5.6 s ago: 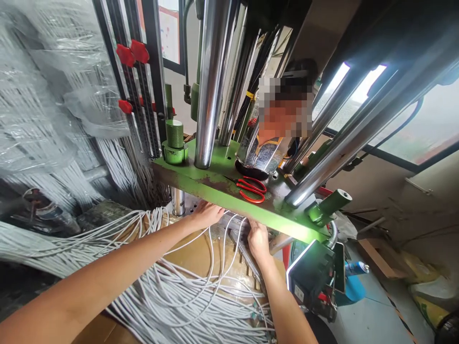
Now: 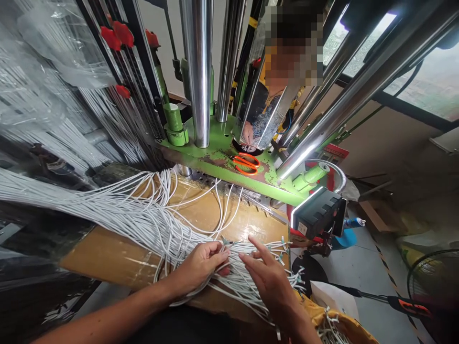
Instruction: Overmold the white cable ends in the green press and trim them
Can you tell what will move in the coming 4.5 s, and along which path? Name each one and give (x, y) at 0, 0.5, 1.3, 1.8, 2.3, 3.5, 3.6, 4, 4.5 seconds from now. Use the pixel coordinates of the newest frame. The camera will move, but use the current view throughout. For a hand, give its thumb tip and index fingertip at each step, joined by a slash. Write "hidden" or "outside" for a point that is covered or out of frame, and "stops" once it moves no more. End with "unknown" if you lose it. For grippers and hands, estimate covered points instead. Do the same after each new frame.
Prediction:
metal fixture bar with pegs: (263, 207) (263, 207) (246, 227) (242, 230) (242, 235) stops
small bunch of white cables: (219, 251) (227, 250) (230, 266) (232, 256) (228, 253) (224, 241) (224, 238) (226, 234) (226, 234)
left hand: (231, 251)/(228, 261) (238, 253)/(233, 263) (236, 270)/(237, 276) (229, 266)/(238, 270) (234, 255)/(232, 261) (232, 236)/(236, 241) (233, 230)/(235, 238) (236, 229)/(237, 229) (233, 227)/(239, 231)
right hand: (253, 266)/(241, 258) (259, 230)/(252, 216) (248, 255)/(248, 233) (245, 258)/(247, 235) (239, 261)/(246, 236) (240, 257)/(247, 236) stops

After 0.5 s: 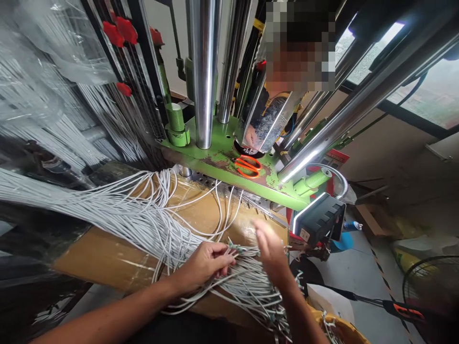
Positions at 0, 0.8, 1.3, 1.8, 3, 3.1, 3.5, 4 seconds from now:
metal fixture bar with pegs: (264, 210) (245, 229) (241, 231) (241, 236) stops
small bunch of white cables: (226, 253) (229, 269) (231, 259) (226, 255) (223, 243) (224, 240) (225, 237) (225, 236)
left hand: (238, 257)/(232, 266) (235, 273)/(235, 279) (228, 269)/(237, 273) (233, 258)/(231, 264) (231, 239)/(235, 243) (232, 232)/(234, 240) (235, 231)/(236, 232) (232, 229)/(239, 233)
right hand: (258, 232)/(252, 219) (247, 257)/(247, 236) (244, 261)/(246, 237) (238, 263)/(245, 238) (239, 259)/(246, 238) stops

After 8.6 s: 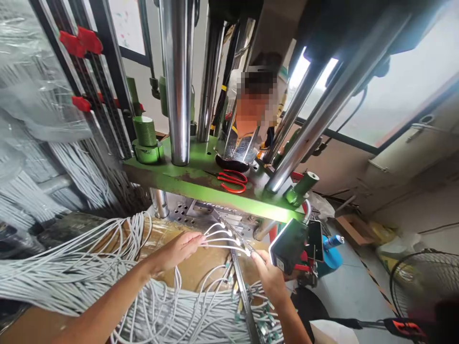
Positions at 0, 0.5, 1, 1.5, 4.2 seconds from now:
metal fixture bar with pegs: (235, 234) (256, 273) (247, 266) stops
metal fixture bar with pegs: (244, 294) (244, 294) (244, 294) (239, 276) hidden
small bunch of white cables: (212, 238) (218, 256) (148, 267) (103, 202) (118, 211)
small bunch of white cables: (215, 274) (215, 274) (215, 274) (215, 274) (217, 225)
left hand: (206, 236)/(205, 250) (218, 261)/(215, 275) (132, 269)/(133, 290) (98, 193)/(98, 190) (223, 211)/(221, 209)
right hand: (256, 253)/(249, 257) (266, 284)/(261, 297) (261, 292)/(261, 290) (251, 315)/(248, 307) (236, 212)/(233, 210)

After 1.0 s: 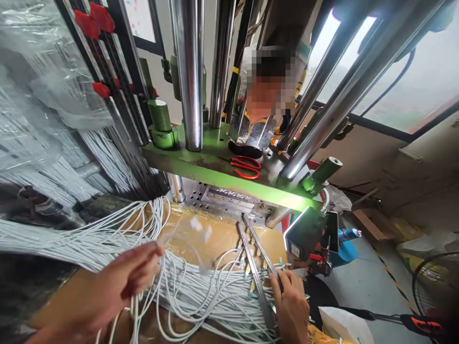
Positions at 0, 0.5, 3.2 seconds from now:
metal fixture bar with pegs: (253, 269) (250, 258) hidden
small bunch of white cables: (169, 244) (126, 185) (140, 194)
small bunch of white cables: (226, 261) (226, 261) (229, 210)
left hand: (155, 243)/(156, 261) (121, 176)/(121, 174) (235, 197)/(233, 196)
right hand: (272, 274)/(272, 273) (263, 293)/(259, 286) (248, 199)/(244, 197)

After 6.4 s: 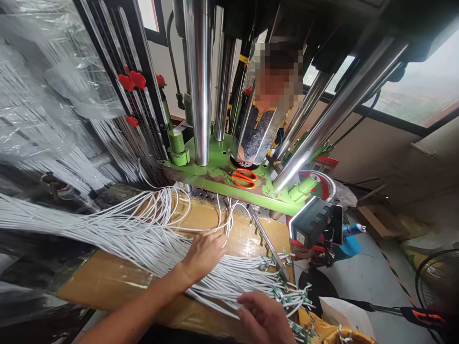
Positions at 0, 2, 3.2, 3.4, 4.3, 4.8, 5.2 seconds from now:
small bunch of white cables: hidden (233, 250) (224, 297) (218, 291) (229, 298) (228, 303) (220, 271)
left hand: (223, 245)/(223, 246) (230, 248)/(224, 256) (223, 307)/(219, 325) (227, 297)/(224, 315) (230, 301)/(228, 322) (231, 313)/(240, 313) (228, 277)/(228, 282)

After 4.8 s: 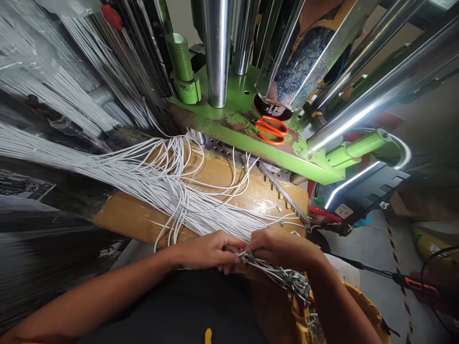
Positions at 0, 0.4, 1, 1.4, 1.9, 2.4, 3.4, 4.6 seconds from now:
metal fixture bar with pegs: (284, 195) (284, 195) (273, 195) (259, 200) (258, 202) (258, 203) (259, 204) (268, 206)
small bunch of white cables: (241, 254) (235, 227) (236, 219) (243, 232) (242, 230) (242, 219) (242, 215) (249, 208)
left hand: (244, 264)/(252, 264) (243, 233)/(242, 237) (248, 228)/(247, 226) (245, 235)/(252, 234) (246, 233)/(251, 234) (247, 219)/(253, 213) (247, 214)/(255, 215) (258, 203)/(261, 203)
right hand: (255, 252)/(247, 263) (267, 219)/(261, 215) (282, 221)/(276, 213) (257, 227)/(257, 210) (258, 230)/(260, 207) (251, 229)/(257, 209) (252, 231)/(257, 210) (264, 235)/(268, 213)

